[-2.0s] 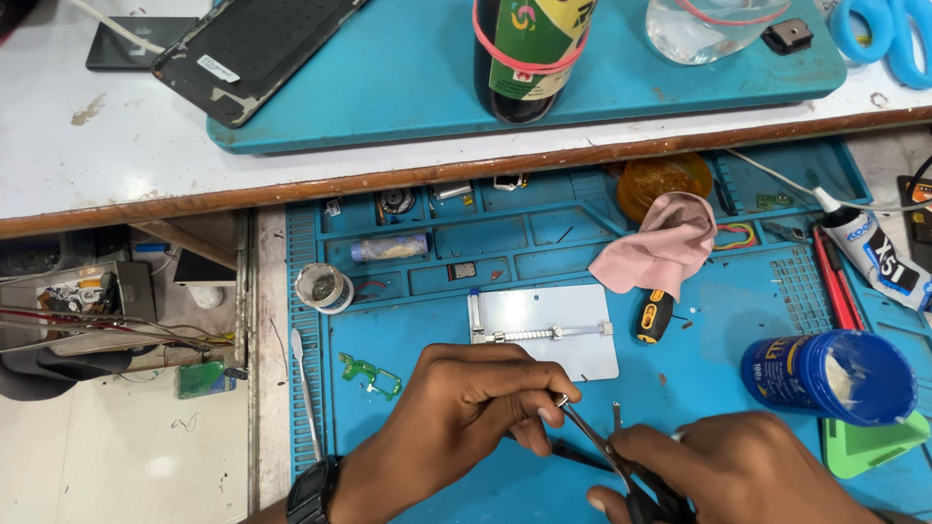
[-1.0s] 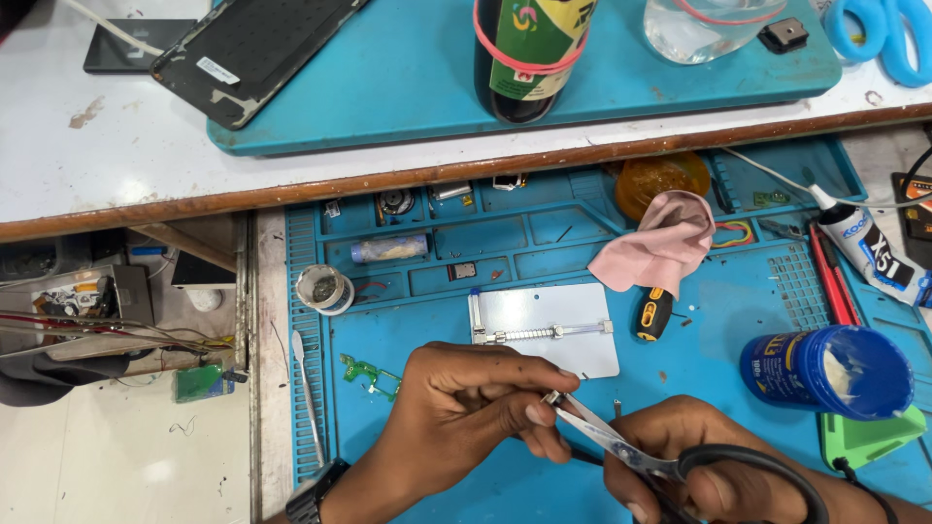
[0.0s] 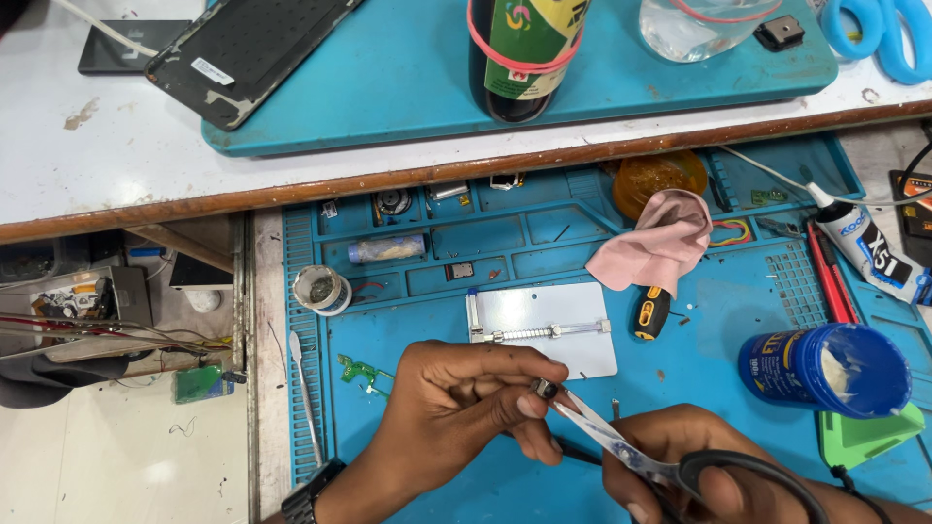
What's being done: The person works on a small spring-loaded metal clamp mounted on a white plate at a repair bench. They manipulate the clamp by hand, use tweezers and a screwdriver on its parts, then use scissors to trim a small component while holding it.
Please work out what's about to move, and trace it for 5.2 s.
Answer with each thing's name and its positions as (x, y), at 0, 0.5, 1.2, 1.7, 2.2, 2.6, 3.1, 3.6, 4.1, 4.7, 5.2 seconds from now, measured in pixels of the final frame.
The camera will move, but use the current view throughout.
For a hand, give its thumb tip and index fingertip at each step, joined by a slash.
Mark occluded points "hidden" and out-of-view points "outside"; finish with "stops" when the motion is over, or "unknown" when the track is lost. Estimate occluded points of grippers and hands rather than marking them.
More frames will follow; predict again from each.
black-handled scissors: (663, 472) (663, 475) (663, 479) (665, 481) (663, 476) (664, 471) (667, 468) (649, 430) (660, 418) (648, 461) (648, 480)
small black and silver component: (546, 389) (552, 398) (555, 398) (555, 402) (556, 398) (555, 394) (531, 365) (543, 387) (588, 429) (581, 453) (585, 470)
left hand: (534, 398)/(557, 371) (539, 409)/(565, 383) (540, 407)/(567, 382) (543, 413)/(568, 387) (542, 407)/(566, 382) (542, 401)/(565, 379) (525, 372)/(547, 349) (529, 384)/(557, 368) (569, 453)/(583, 424) (562, 453)/(573, 432) (574, 472)/(575, 447)
right hand: (725, 469)/(659, 513) (728, 469)/(656, 515) (722, 469)/(657, 521) (722, 465)/(664, 517) (724, 467)/(659, 517) (727, 467)/(649, 509) (721, 457)/(614, 453) (662, 468)/(621, 453) (615, 451)/(621, 404) (596, 484)/(611, 442) (587, 489)/(613, 456)

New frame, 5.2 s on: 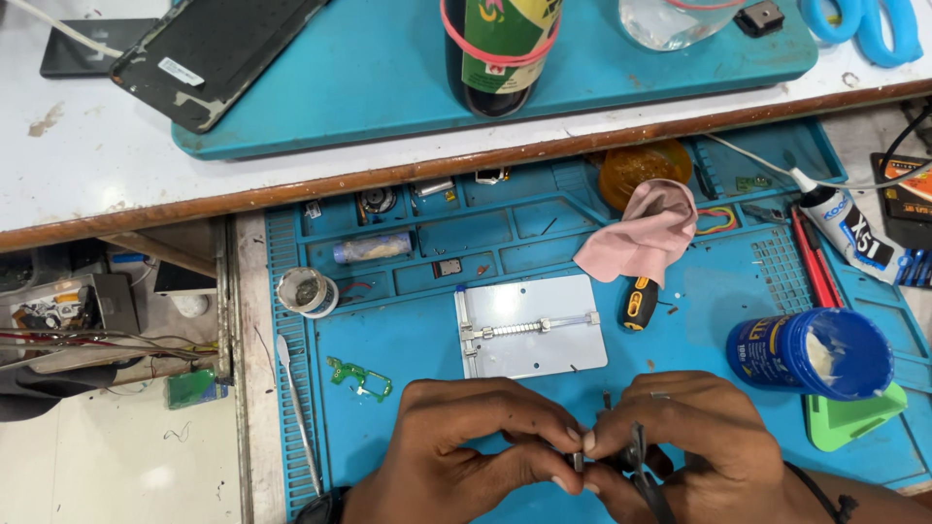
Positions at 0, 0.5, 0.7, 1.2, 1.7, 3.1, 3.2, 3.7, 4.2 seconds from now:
black-handled scissors: (641, 469) (644, 471) (650, 479) (649, 433) (641, 444) (599, 459) (599, 464) (632, 481) (660, 434)
small black and silver component: (578, 461) (581, 460) (582, 462) (592, 442) (583, 442) (553, 442) (552, 446) (566, 475) (592, 442)
left hand: (568, 463)/(568, 439) (577, 478)/(573, 448) (578, 482)/(571, 453) (575, 463)/(574, 447) (574, 467)/(574, 437) (542, 463)/(537, 439) (540, 467)/(537, 442) (539, 477)/(554, 458) (579, 466)/(572, 434)
right hand: (581, 480)/(606, 447) (586, 481)/(599, 436) (590, 475)/(603, 432) (603, 464)/(605, 421) (586, 460)/(592, 416) (567, 461)/(574, 423) (570, 465)/(573, 425) (577, 500)/(582, 462) (598, 451)/(610, 415)

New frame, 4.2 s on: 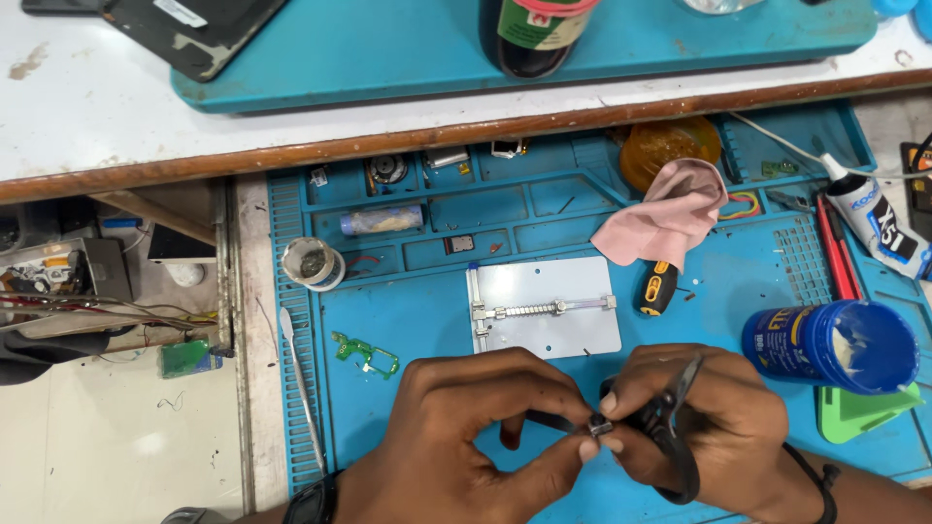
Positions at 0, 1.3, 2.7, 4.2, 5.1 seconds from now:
black-handled scissors: (667, 421) (693, 457) (655, 450) (705, 419) (727, 445)
left hand: (586, 450)/(580, 418) (583, 432)/(587, 432) (579, 416)/(582, 414) (580, 412)/(582, 390) (578, 420)/(570, 400)
right hand: (603, 435)/(617, 400) (605, 456)/(636, 410) (587, 445)/(626, 422) (604, 418)/(653, 367) (610, 436)/(669, 385)

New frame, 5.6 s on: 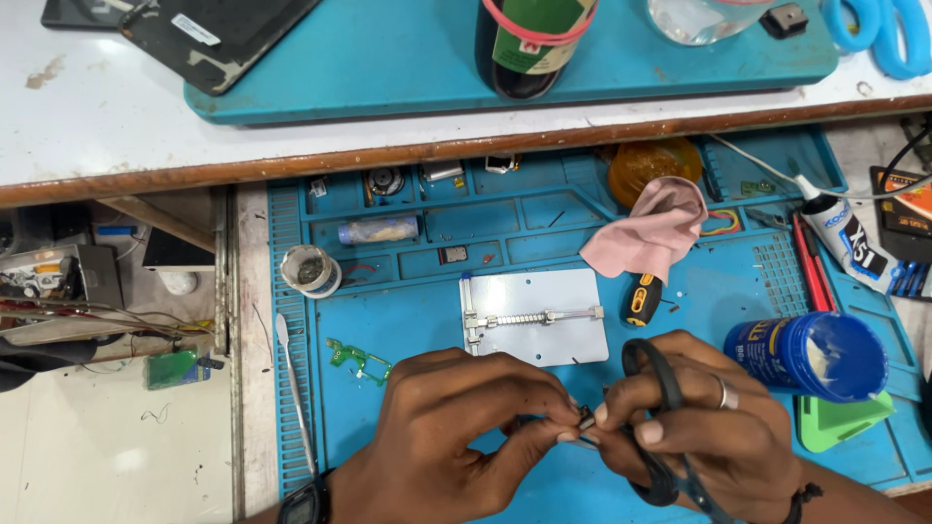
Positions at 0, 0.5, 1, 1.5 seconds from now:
black-handled scissors: (679, 469) (660, 462) (640, 453) (647, 394)
small black and silver component: (585, 422) (586, 432) (583, 413) (551, 339)
left hand: (566, 428)/(561, 415) (576, 440)/(566, 440) (566, 414)/(557, 406) (536, 344)/(531, 341)
right hand: (607, 448)/(642, 415) (608, 476)/(623, 456) (575, 444)/(614, 444) (558, 373)/(617, 340)

